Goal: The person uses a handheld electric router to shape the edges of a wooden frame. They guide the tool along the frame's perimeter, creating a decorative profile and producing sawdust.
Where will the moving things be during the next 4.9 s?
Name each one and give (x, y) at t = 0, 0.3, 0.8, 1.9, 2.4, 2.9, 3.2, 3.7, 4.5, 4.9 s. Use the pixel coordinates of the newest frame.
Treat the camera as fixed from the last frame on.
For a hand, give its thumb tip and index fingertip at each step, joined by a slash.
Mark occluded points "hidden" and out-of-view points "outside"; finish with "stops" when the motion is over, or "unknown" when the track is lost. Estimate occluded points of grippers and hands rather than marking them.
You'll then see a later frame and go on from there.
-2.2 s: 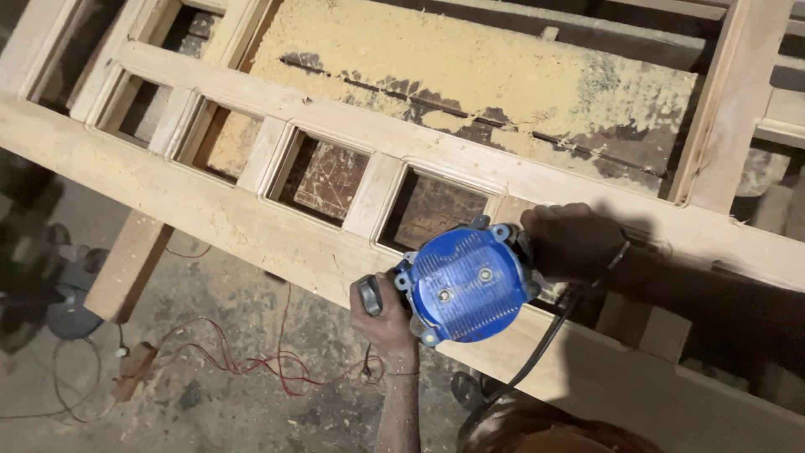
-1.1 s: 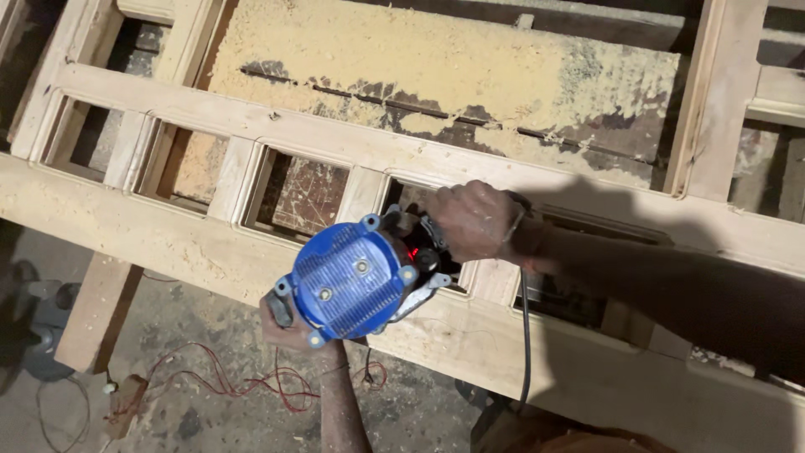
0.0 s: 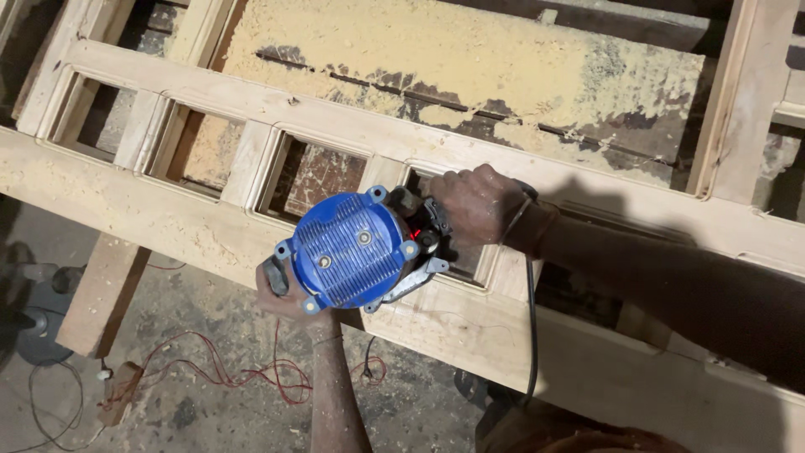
blue electric router: (358, 252) (361, 245) (365, 228) (373, 200) (367, 201) (375, 189) (377, 180) (383, 165) (389, 147) (395, 144)
left hand: (288, 252)/(262, 259) (289, 243)/(269, 251) (295, 227)/(280, 237) (296, 198)/(304, 212) (295, 203)/(306, 216) (301, 192)/(312, 205) (302, 182)/(314, 195) (311, 172)/(320, 182) (318, 154)/(323, 159) (321, 156)/(323, 162)
right hand: (452, 210)/(442, 185) (465, 220)/(456, 191) (468, 204)/(456, 176) (464, 181)/(467, 160) (475, 167)/(467, 154) (473, 160)/(468, 143) (473, 153)/(471, 139) (480, 142)/(480, 127) (489, 132)/(483, 111) (487, 131)/(484, 112)

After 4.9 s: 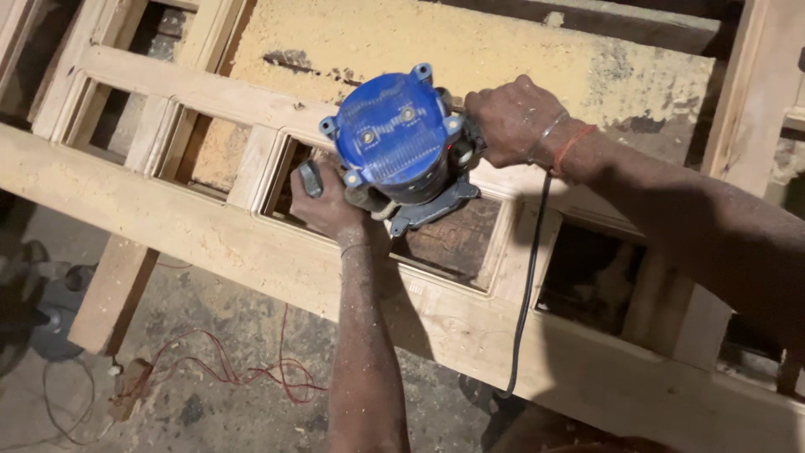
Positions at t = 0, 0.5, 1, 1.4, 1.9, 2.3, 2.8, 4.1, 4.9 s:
blue electric router: (399, 148) (408, 141) (410, 139) (394, 161) (374, 196) (393, 156) (398, 139) (428, 141) (473, 144)
left hand: (325, 161)/(327, 167) (325, 157)/(329, 165) (326, 157)/(327, 164) (322, 180)/(327, 186) (308, 211)/(315, 220) (323, 182)/(327, 189) (327, 159)/(327, 168) (350, 157)/(349, 164) (376, 162)/(372, 166)
right hand: (491, 135)/(488, 117) (496, 141)/(492, 114) (497, 140)/(492, 111) (488, 140)/(485, 126) (476, 150)/(467, 141) (492, 130)/(481, 116) (496, 123)/(490, 102) (521, 126)/(520, 107) (534, 141)/(545, 117)

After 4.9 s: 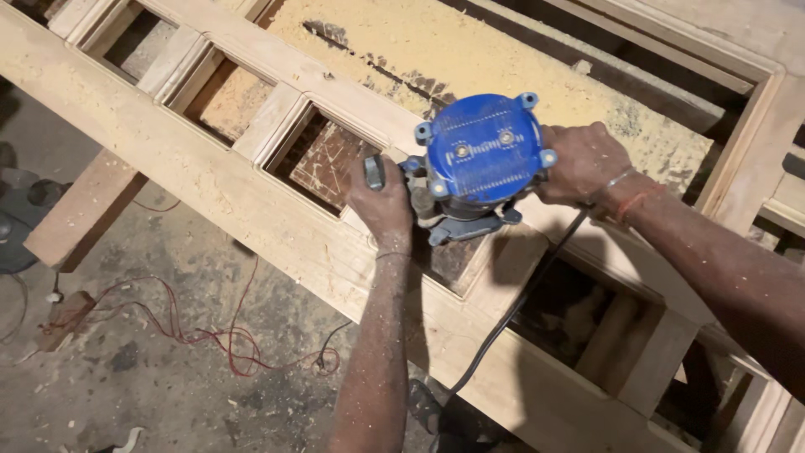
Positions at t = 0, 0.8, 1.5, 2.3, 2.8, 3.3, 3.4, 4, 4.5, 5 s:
blue electric router: (479, 165) (458, 144) (418, 133) (483, 170) (523, 189) (538, 197) (537, 198) (511, 237) (490, 277) (478, 298)
left hand: (387, 157)/(381, 160) (366, 139)/(365, 144) (341, 130)/(342, 141) (401, 159)/(396, 165) (433, 169)/(424, 178) (449, 175)/(439, 182) (450, 174)/(439, 181) (427, 216)/(420, 226) (403, 254)/(400, 265) (388, 279)/(385, 289)
right hand: (534, 177)/(550, 158) (517, 163)/(513, 138) (501, 148)/(504, 127) (553, 184)/(561, 162) (583, 206)/(587, 179) (601, 224)/(604, 184) (600, 223)/(605, 186) (597, 256)/(598, 233) (579, 287)/(576, 263) (547, 304)/(557, 277)

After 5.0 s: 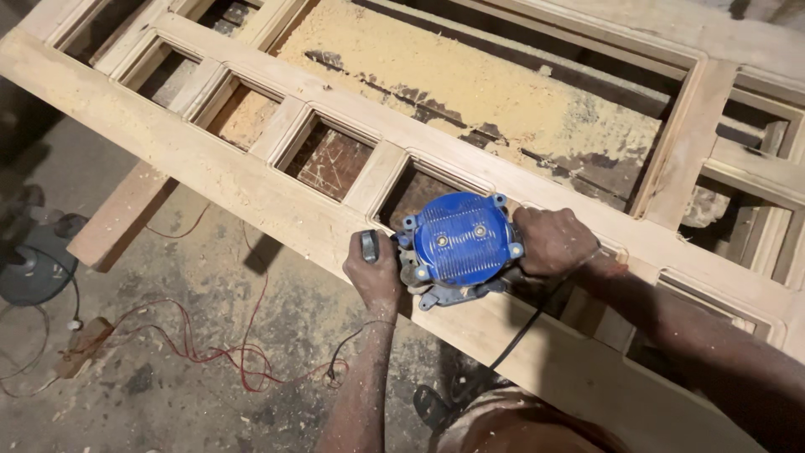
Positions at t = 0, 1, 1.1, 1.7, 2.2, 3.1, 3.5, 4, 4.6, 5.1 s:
blue electric router: (459, 245) (394, 227) (390, 228) (352, 212) (340, 205) (362, 165) (371, 152) (391, 123) (387, 127) (411, 142)
left hand: (382, 231)/(380, 242) (327, 211)/(330, 218) (325, 209)/(327, 218) (303, 201)/(305, 211) (291, 192)/(293, 203) (306, 154)/(311, 168) (315, 147)/(319, 159) (334, 117)/(334, 127) (333, 120)/(331, 129) (357, 133)/(352, 139)
right hand: (519, 249)/(527, 226) (473, 219)/(471, 200) (470, 218)/(468, 196) (443, 197)/(433, 181) (433, 192)/(427, 180) (453, 160)/(448, 147) (457, 145)/(452, 133) (472, 131)/(470, 117) (472, 131)/(467, 111) (488, 146)/(489, 128)

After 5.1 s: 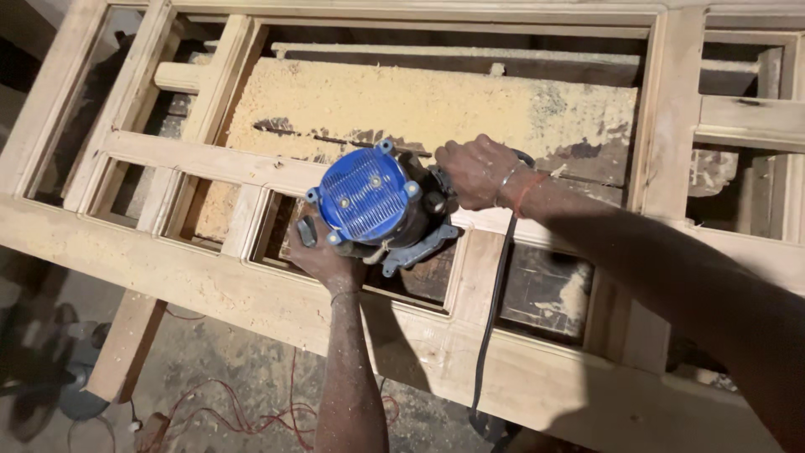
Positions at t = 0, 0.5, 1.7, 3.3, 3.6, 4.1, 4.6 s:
blue electric router: (376, 205) (384, 253) (565, 247) (567, 251) (545, 229) (523, 227) (543, 207)
left hand: (317, 214)/(315, 219) (319, 255)/(322, 264) (495, 254)/(491, 263) (483, 240)/(464, 237) (472, 240)/(463, 241) (455, 235)/(443, 230) (474, 237)/(466, 245)
right hand: (458, 185)/(454, 164) (478, 225)/(459, 196) (658, 234)/(654, 195) unknown

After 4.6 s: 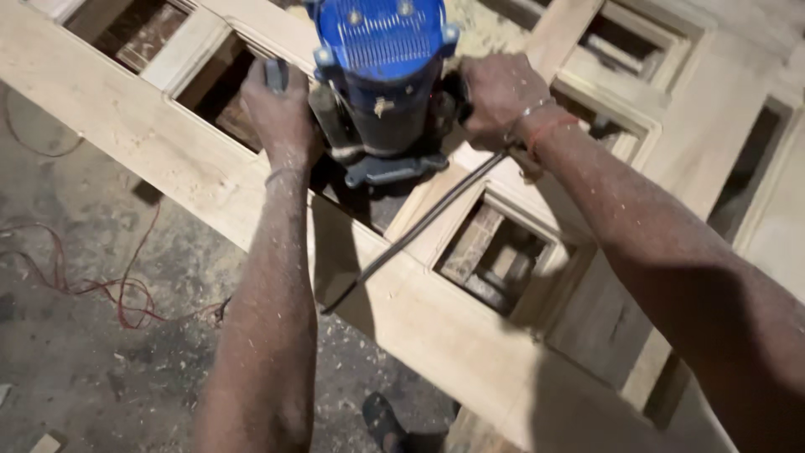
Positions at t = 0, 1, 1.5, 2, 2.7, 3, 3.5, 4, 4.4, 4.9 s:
blue electric router: (384, 69) (389, 80) (399, 84) (403, 86) (407, 92) (410, 94) (412, 97) (414, 105) (412, 109) (410, 112)
left hand: (295, 62)/(290, 76) (298, 78)/(291, 88) (305, 81)/(301, 89) (309, 82)/(305, 96) (314, 87)/(308, 95) (317, 88)/(303, 85) (321, 90)/(317, 105) (326, 94)/(322, 107) stops
right hand: (478, 120)/(476, 87) (477, 120)/(479, 77) (489, 121)/(492, 93) (494, 124)/(496, 96) (496, 132)/(492, 91) (494, 134)/(493, 94) (490, 131)/(489, 94) (491, 134)/(487, 104) (486, 134)/(482, 102) (485, 136)/(487, 111)

